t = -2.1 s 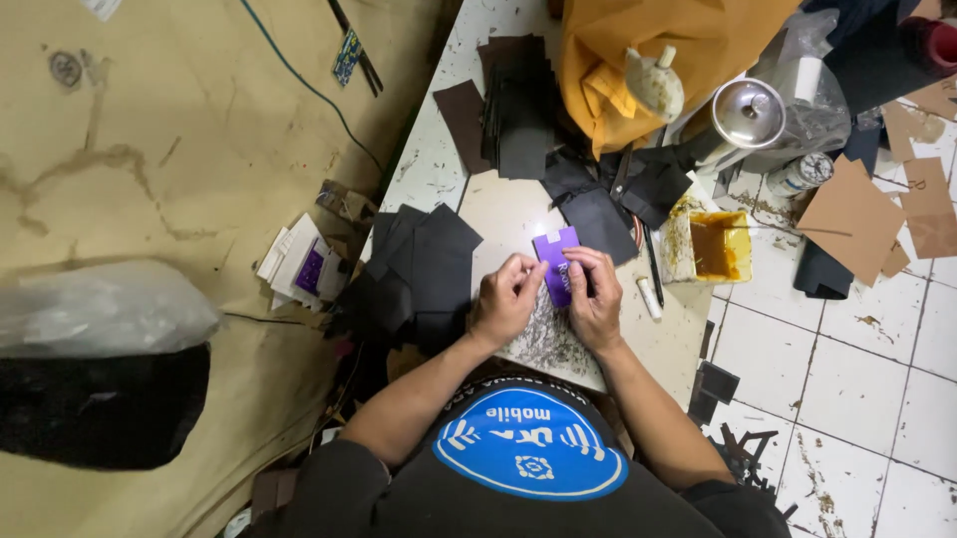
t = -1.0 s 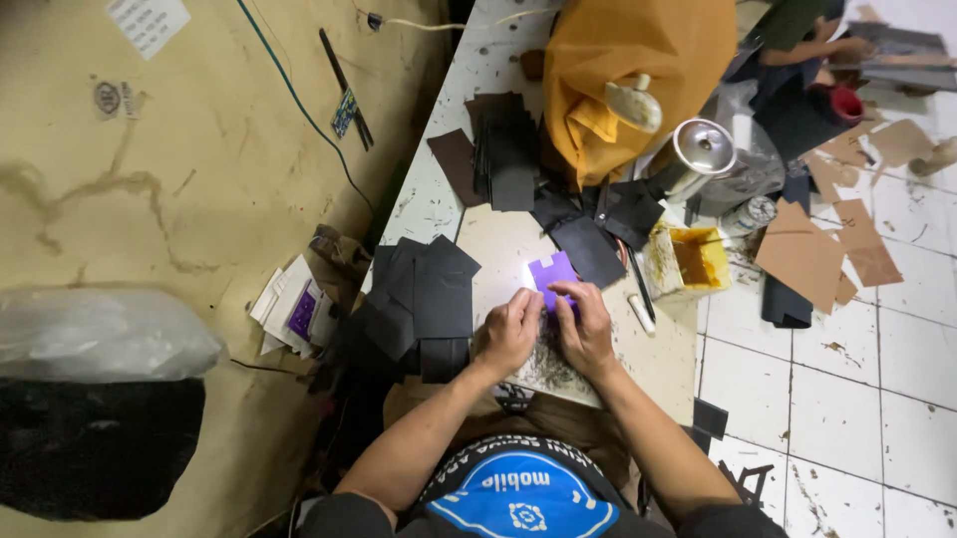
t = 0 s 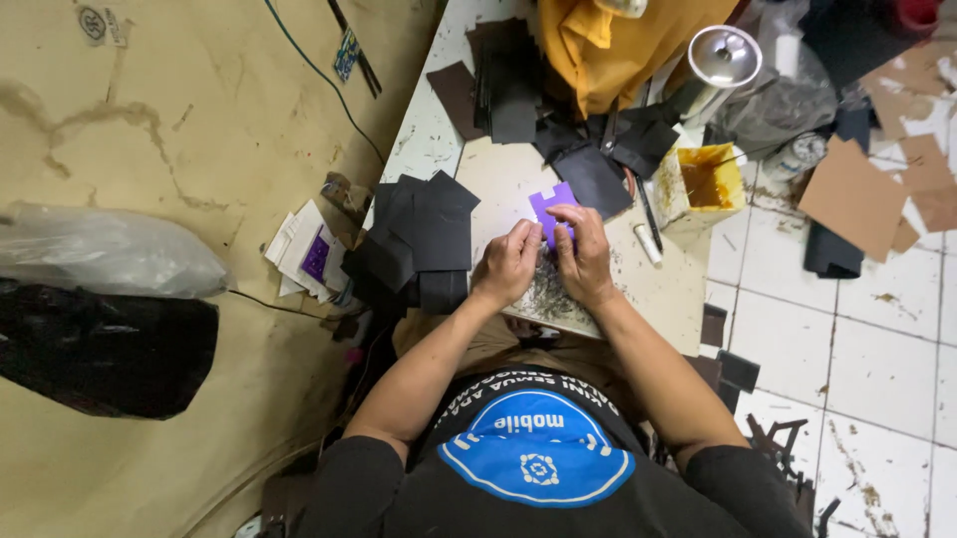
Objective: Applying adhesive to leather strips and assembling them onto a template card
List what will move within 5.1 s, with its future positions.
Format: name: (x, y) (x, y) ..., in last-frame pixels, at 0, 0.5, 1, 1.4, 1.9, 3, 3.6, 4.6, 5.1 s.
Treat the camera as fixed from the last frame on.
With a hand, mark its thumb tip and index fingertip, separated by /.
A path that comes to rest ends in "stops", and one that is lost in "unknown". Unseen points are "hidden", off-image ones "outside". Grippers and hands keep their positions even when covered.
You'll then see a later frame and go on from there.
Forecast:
purple template card: (559, 218) (569, 216) (568, 216) (549, 204) (559, 210) (643, 233) (629, 236) (595, 244) (584, 237)
black slotted leather piece: (441, 239) (441, 239) (441, 239) (441, 239) (442, 228) (526, 261) (537, 286) (518, 256) (505, 253)
left hand: (537, 227)/(537, 245) (534, 231)/(544, 245) (539, 227)/(541, 243) (521, 247)/(517, 239) (444, 231)/(402, 200) (529, 260)/(516, 223) (543, 284)/(539, 237) (541, 244)/(549, 235) (531, 232)/(539, 226)
right hand: (559, 228)/(549, 208) (547, 232)/(543, 214) (568, 226)/(556, 207) (571, 205)/(574, 192) (547, 240)/(582, 201) (652, 237)/(660, 239) (640, 236)/(651, 236) (604, 242)/(614, 234) (593, 236)/(604, 223)

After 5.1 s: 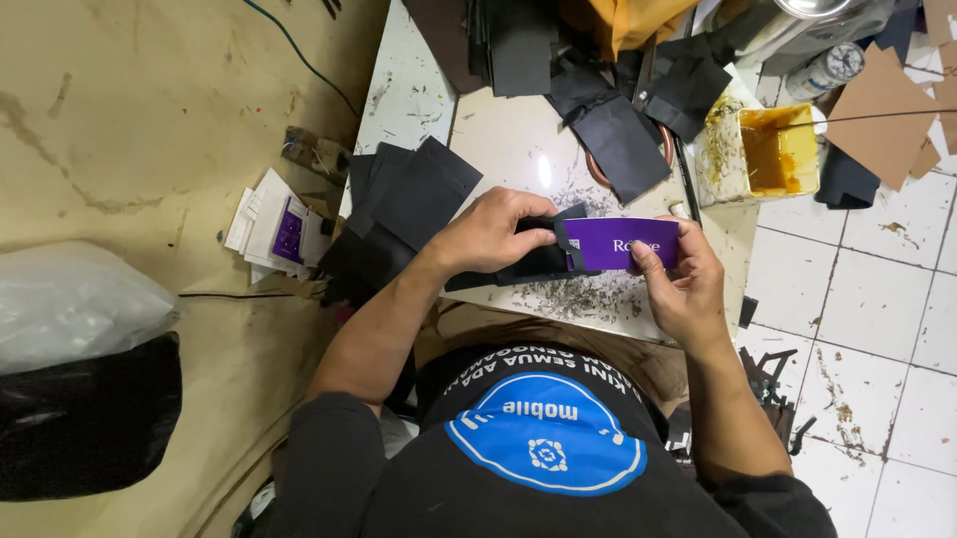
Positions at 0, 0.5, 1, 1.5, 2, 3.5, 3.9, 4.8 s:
purple template card: (621, 244) (616, 244) (619, 250) (618, 251) (625, 253) (598, 241) stops
black slotted leather piece: (519, 251) (516, 257) (523, 263) (532, 266) (529, 263) (518, 251) (513, 249) (509, 252)
white glue applicator stick: (680, 214) (680, 214) (680, 214) (680, 214) (680, 214) (680, 214) (685, 221) (791, 138)
left hand: (554, 238)/(564, 227) (549, 238)/(562, 229) (556, 226)/(568, 226) (566, 225)/(575, 226) (569, 221)/(581, 223) (547, 239)/(555, 199) (563, 272)/(561, 202) (566, 265)/(562, 195)
right hand: (633, 244)/(646, 227) (633, 243)/(640, 221) (636, 247)/(639, 223) (646, 263)/(635, 230) (643, 250)/(635, 227) (715, 224)/(720, 211) (683, 231)/(698, 228) (793, 138)/(803, 124)

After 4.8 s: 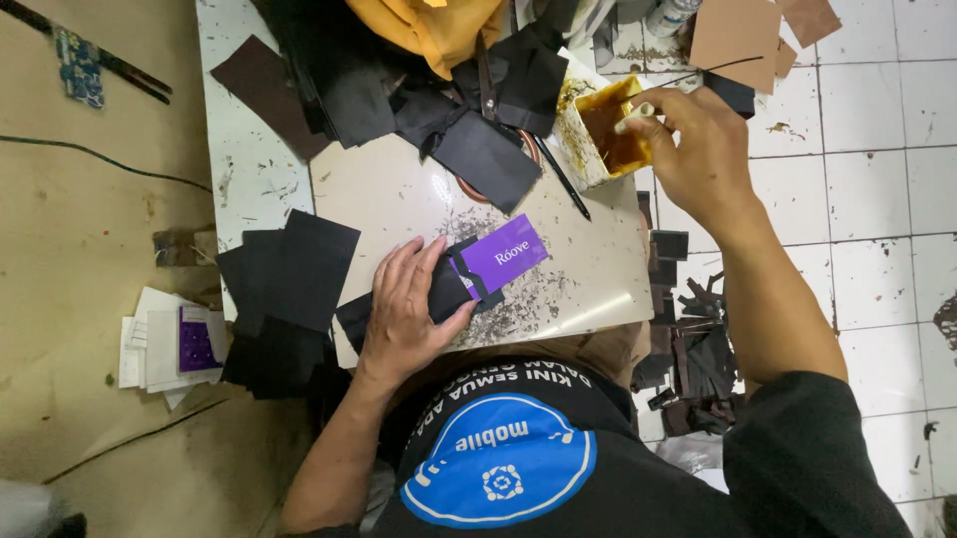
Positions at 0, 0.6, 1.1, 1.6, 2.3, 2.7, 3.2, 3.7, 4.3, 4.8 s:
white glue applicator stick: (634, 118) (651, 129) (506, 248) (465, 232) (443, 245) (449, 261) (449, 262) (458, 274) (465, 283) (466, 278)
left hand: (472, 301)/(441, 239) (475, 302)/(443, 239) (471, 304)/(439, 236) (468, 309)/(433, 235) (476, 313)/(428, 233) (477, 318)/(427, 233) stops
right hand: (635, 118)/(639, 103) (660, 117)/(653, 111) (532, 245)/(528, 230) (482, 226)/(479, 215) (454, 242)/(464, 240) (461, 264)/(459, 258) (458, 270)/(451, 255) (474, 275)/(463, 264) (481, 291)/(471, 273) (483, 290)/(476, 270)

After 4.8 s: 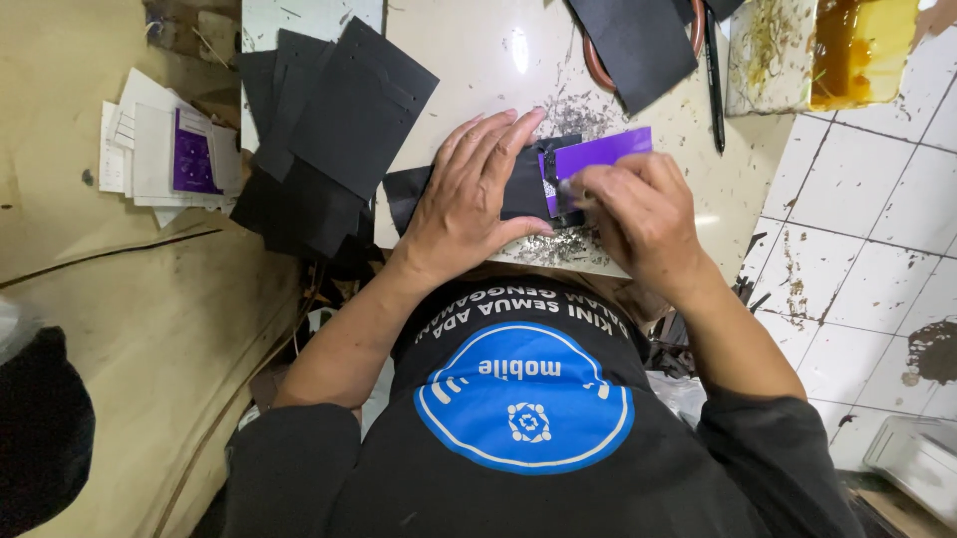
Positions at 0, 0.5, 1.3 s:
white glue applicator stick: (570, 188) (560, 177) (576, 208)

